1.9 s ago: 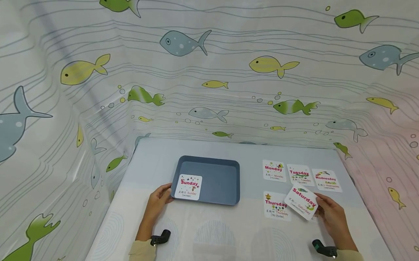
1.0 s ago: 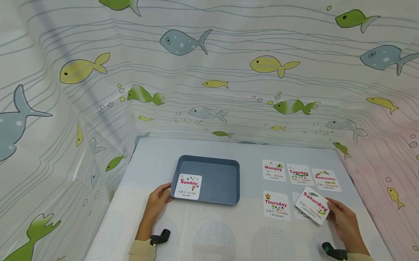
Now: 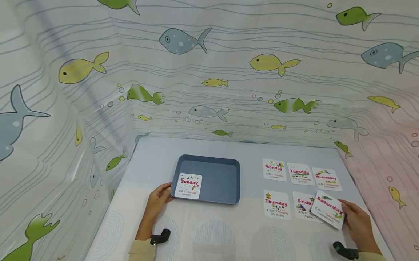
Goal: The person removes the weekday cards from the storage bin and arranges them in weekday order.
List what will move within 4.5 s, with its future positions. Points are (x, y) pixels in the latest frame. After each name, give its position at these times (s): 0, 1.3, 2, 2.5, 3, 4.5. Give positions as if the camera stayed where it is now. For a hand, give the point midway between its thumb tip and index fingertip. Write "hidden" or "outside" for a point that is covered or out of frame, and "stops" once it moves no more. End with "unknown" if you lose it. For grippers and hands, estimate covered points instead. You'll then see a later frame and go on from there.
white Saturday card: (329, 210) (340, 212) stops
right hand: (339, 201) (351, 204) (350, 204) (350, 204) (349, 204) (353, 201)

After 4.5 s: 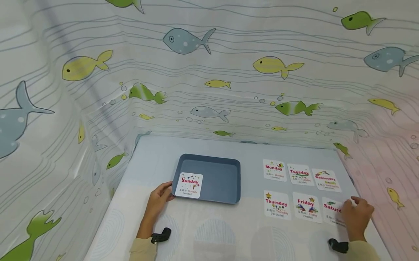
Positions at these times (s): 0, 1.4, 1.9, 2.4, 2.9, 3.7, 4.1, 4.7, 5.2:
right hand: (351, 202) (272, 176) (258, 174) (251, 173) (239, 173) (225, 177) (214, 178) (205, 179) (198, 181)

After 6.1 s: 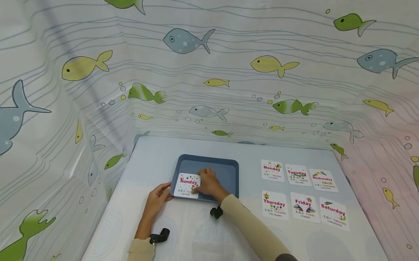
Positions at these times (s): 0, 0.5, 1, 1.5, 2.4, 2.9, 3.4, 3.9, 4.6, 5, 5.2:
white Sunday card: (188, 186) (188, 186) (187, 185) (188, 185) (188, 185) (196, 180) (212, 182) (233, 190) (246, 198) (256, 203) (260, 209)
right hand: (191, 183) (191, 186) (191, 184) (189, 179) (191, 181) (202, 178) (219, 176) (240, 182) (255, 190) (266, 197) (269, 202)

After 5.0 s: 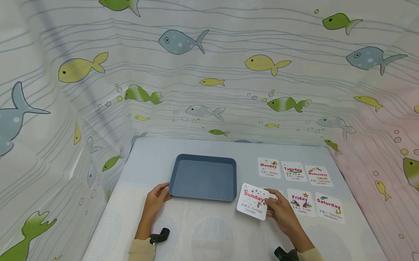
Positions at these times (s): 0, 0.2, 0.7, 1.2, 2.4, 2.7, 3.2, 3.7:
white Sunday card: (253, 202) (257, 207) (266, 218) (271, 226) (279, 241) stops
right hand: (262, 195) (266, 200) (274, 210) (280, 218) (284, 231) stops

